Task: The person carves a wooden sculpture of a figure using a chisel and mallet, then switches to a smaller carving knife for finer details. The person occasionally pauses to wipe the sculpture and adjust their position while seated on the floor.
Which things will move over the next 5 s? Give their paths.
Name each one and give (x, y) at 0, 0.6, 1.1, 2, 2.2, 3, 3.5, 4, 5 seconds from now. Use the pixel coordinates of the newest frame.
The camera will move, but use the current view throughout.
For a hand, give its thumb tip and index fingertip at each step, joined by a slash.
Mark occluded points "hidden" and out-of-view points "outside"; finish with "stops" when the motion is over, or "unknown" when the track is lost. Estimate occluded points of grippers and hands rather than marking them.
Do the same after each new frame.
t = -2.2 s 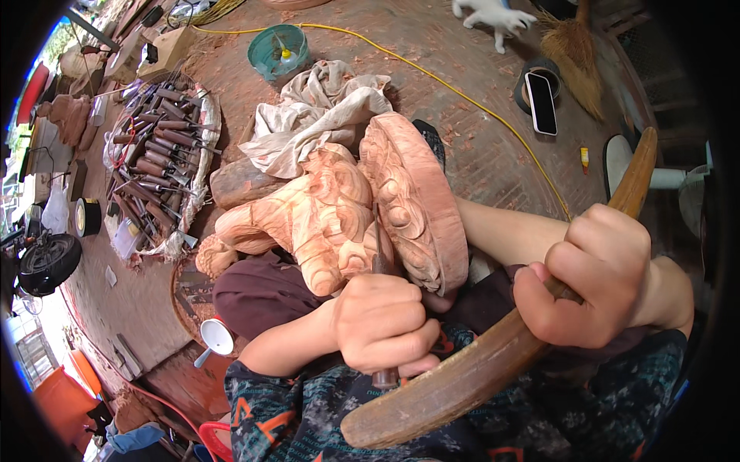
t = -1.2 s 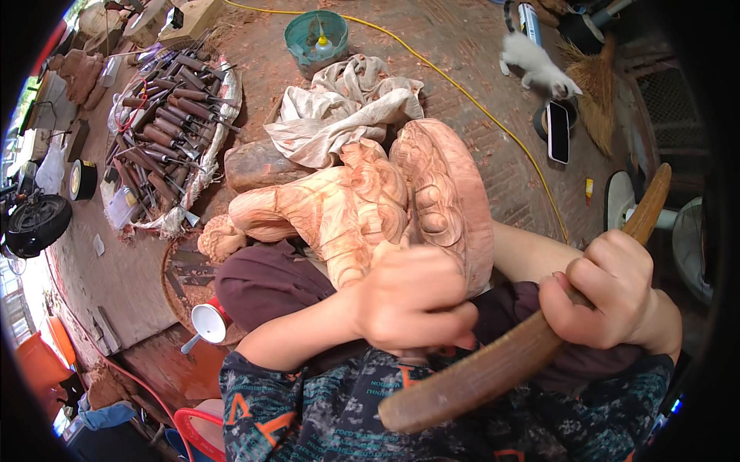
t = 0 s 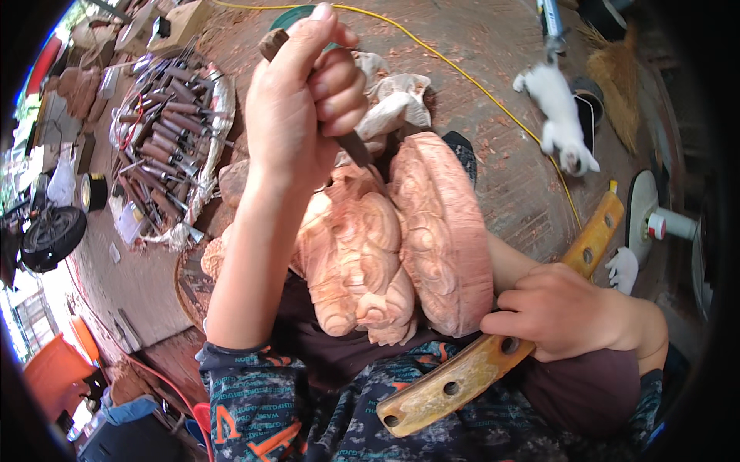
long wooden mallet: (515, 337) (521, 342) (604, 47) (562, 46) (584, 46) (603, 60) (621, 75) (613, 53) (528, 149)
wood-handled chisel: (338, 127) (348, 86) (354, 92) (328, 99) (343, 102) (353, 95) (385, 84) (499, 138) (358, 339)
left hand: (322, 12)/(349, 40) outside/(421, 72) (400, 54)/(416, 97) (360, 73)/(370, 106) (398, 90)/(396, 124) (355, 44)/(393, 80) (456, 30)/(474, 101) (555, 210)/(523, 201) (393, 405)/(398, 375)
right hand: (527, 342)/(500, 329) (546, 332)/(510, 312) (583, 148)/(567, 60) (573, 139)/(549, 31) (576, 137)/(560, 38) (585, 135)/(582, 75) (584, 153)/(593, 102) (600, 153)/(602, 99) (516, 247)/(517, 163)

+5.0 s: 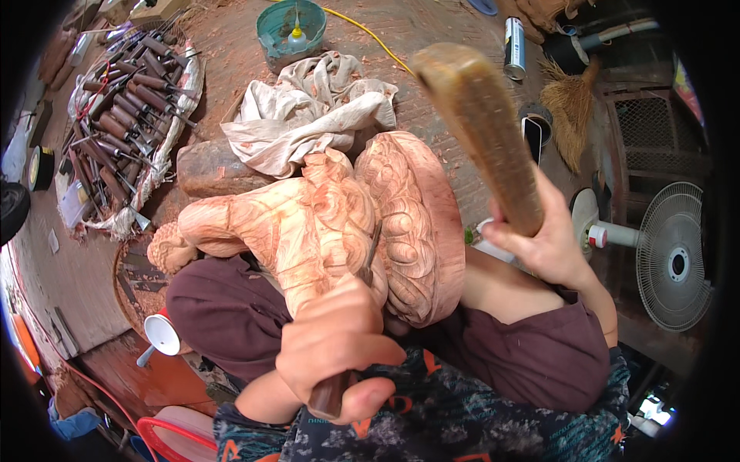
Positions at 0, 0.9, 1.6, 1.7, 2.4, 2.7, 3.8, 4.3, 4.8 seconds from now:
long wooden mallet: (497, 150) (462, 173) (500, 220) (496, 201) (458, 90) (503, 216) (441, 176) (470, 187) (520, 394)
wood-handled chisel: (350, 318) (364, 305) (472, 120) (502, 129) (518, 140) (481, 135) (378, 323) stops
carved wooden figure sculpture: (341, 225) (323, 225) (302, 223) (304, 217) (320, 216) (315, 220) (342, 227) (340, 232) (341, 234)
left hand: (398, 384)/(398, 352) (415, 397)/(414, 355) (548, 130)/(486, 155) (561, 148)/(503, 165) (541, 136)/(508, 162) (540, 135)/(479, 169) (417, 389)/(409, 355) (411, 400)/(415, 355) (413, 380)/(410, 348)
right hand: (484, 235)/(486, 162) (454, 244)/(456, 189) (459, 236)/(459, 182) (463, 228)/(462, 177) (468, 212)/(473, 169) (461, 222)/(464, 174) (445, 229)/(453, 180) (473, 251)/(483, 186) (562, 328)/(544, 355)

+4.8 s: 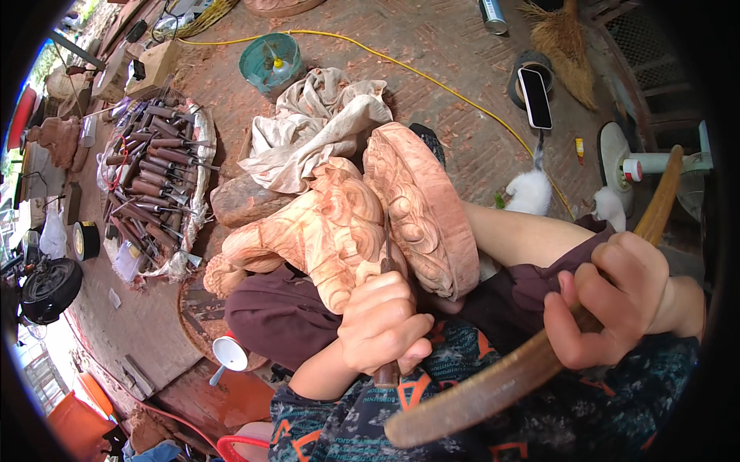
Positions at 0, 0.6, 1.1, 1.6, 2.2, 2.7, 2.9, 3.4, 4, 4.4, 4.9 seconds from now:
long wooden mallet: (543, 352) (529, 356) (527, 370) (518, 349) (516, 349) (596, 230) (578, 176) (578, 185) (540, 358) (545, 351) (536, 331)
wood-handled chisel: (386, 295) (388, 289) (388, 299) (388, 306) (395, 301) hidden hidden hidden (407, 280) (411, 299) (381, 302)
left hand: (426, 346)/(426, 317) (444, 333)/(434, 316) (442, 353)/(433, 320) (438, 355)/(429, 324) (463, 331)/(444, 300) (423, 327)/(407, 298) (460, 280)/(442, 253) (470, 290)/(455, 261) (474, 321)/(457, 296) (477, 347)/(460, 313) (385, 389)/(380, 304)
right hand: (582, 275)/(559, 306) (572, 275)/(548, 304) (566, 280)/(535, 318) (557, 281)/(533, 296) (564, 276)/(535, 304) (490, 322)/(502, 321) (491, 283)/(491, 267) (507, 281)/(503, 256) (558, 276)/(539, 319) (562, 274)/(543, 311) (543, 301)/(539, 305)

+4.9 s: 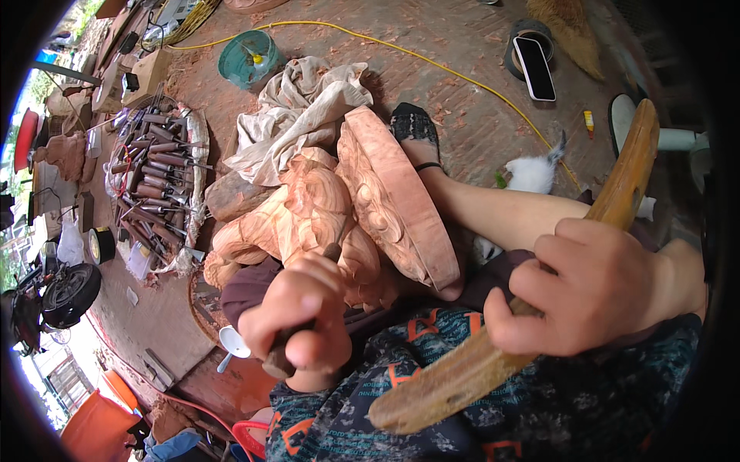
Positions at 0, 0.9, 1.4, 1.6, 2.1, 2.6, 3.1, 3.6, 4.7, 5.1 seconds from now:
long wooden mallet: (515, 335) (396, 118) (397, 69) (398, 53) (437, 56) (437, 35) (388, 16) hidden (432, 29) (492, 57)
wood-handled chisel: (306, 300) (127, 185) hidden hidden hidden hidden hidden hidden hidden hidden
narrow wood-handled chisel: hidden hidden hidden (148, 215) (259, 130) (283, 105) (324, 139) (330, 120) (334, 134) (332, 131)
left hand: (305, 386)/(308, 301) (134, 195)/(117, 187) (149, 194)/(134, 197) (153, 201)/(145, 209) (191, 75)/(215, 54) (270, 43)/(288, 65) (302, 47)/(311, 72) (314, 32)/(330, 54) (315, 40)/(327, 61) (317, 41)/(331, 65)
right hand: (526, 300)/(518, 305) (480, 154)/(421, 91) (461, 130)/(417, 63) (449, 119)/(409, 62) (369, 62)/(362, 42) (315, 24)/(345, 21) (374, 39)/(351, 19) (403, 32)/(385, 7) (428, 52)/(394, 20) (428, 47)/(399, 12)

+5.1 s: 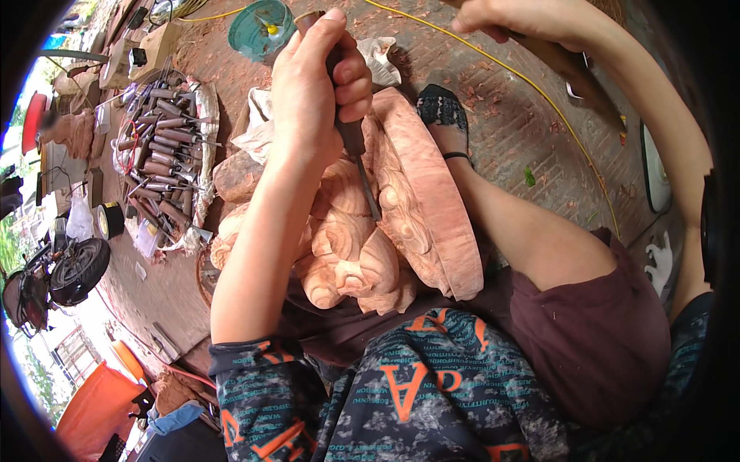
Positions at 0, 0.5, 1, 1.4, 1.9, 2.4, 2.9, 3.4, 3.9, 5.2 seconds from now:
long wooden mallet: (538, 49) (455, 28) (351, 92) (355, 107) (345, 109) (349, 107) (348, 103) (345, 103) (351, 91) (375, 74)
narrow wood-handled chisel: (347, 121) (276, 155) (255, 375) (302, 314) (295, 342) (351, 266) (360, 318) (342, 238) (297, 202) (265, 125)
carved wooden figure sculpture: (356, 217) (356, 217) (350, 214) (350, 217) (338, 224) (335, 219) (337, 219) (335, 217) (348, 223) (351, 220)
left hand: (330, 15)/(347, 43) (182, 60)/(231, 63) outside/(279, 353) outside/(262, 358) outside/(161, 393) outside/(302, 341) (374, 392)/(344, 334) (160, 336)/(230, 229) (320, 53)/(346, 157) (312, 5)/(342, 90)
right hand: (465, 29)/outside (457, 59)/(416, 11) (406, 140)/(389, 93) (406, 154)/(388, 103) (399, 160)/(385, 104) (398, 158)/(384, 101) (396, 154)/(382, 98) (391, 148)/(379, 94) (400, 143)/(388, 93) (405, 141)/(395, 78)

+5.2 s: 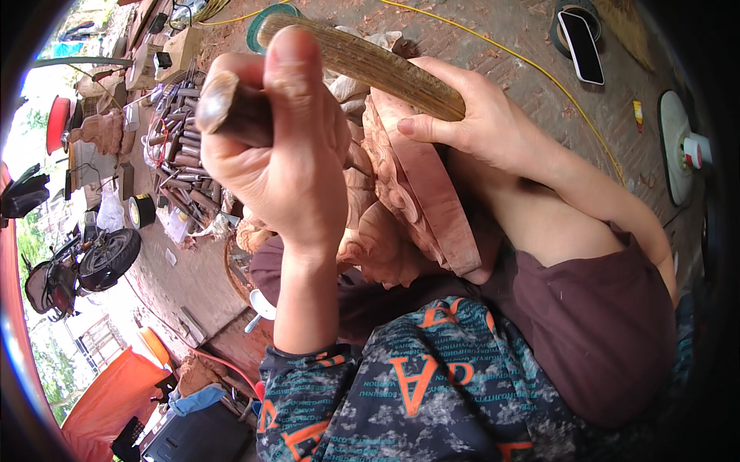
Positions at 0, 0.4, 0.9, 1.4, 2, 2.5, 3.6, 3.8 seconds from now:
long wooden mallet: (376, 67) (372, 62) (364, 63) (377, 68) (388, 62) (384, 74) (372, 86) (373, 87)
narrow wood-handled chisel: (254, 118) (262, 157) (275, 140) (274, 92) (263, 104) (243, 104) (313, 101) (311, 83)
carved wooden figure sculpture: (368, 202) (369, 196) (375, 198) (366, 204) (352, 204) (361, 198) (350, 192) (341, 195)
left hand: (275, 35)/(311, 88) (206, 74)/(269, 114) (297, 54)/(312, 116) (274, 31)/(294, 82) (215, 47)/(225, 55) (238, 78)/(271, 76) (268, 27)/(284, 35) (281, 21)/(293, 35)
right hand: (402, 126)/(398, 70) (398, 122)/(395, 65) (393, 120)/(388, 65) (397, 122)/(397, 67) (412, 129)/(406, 80) (412, 138)/(411, 82) (409, 147)/(405, 88) (407, 146)/(403, 85)

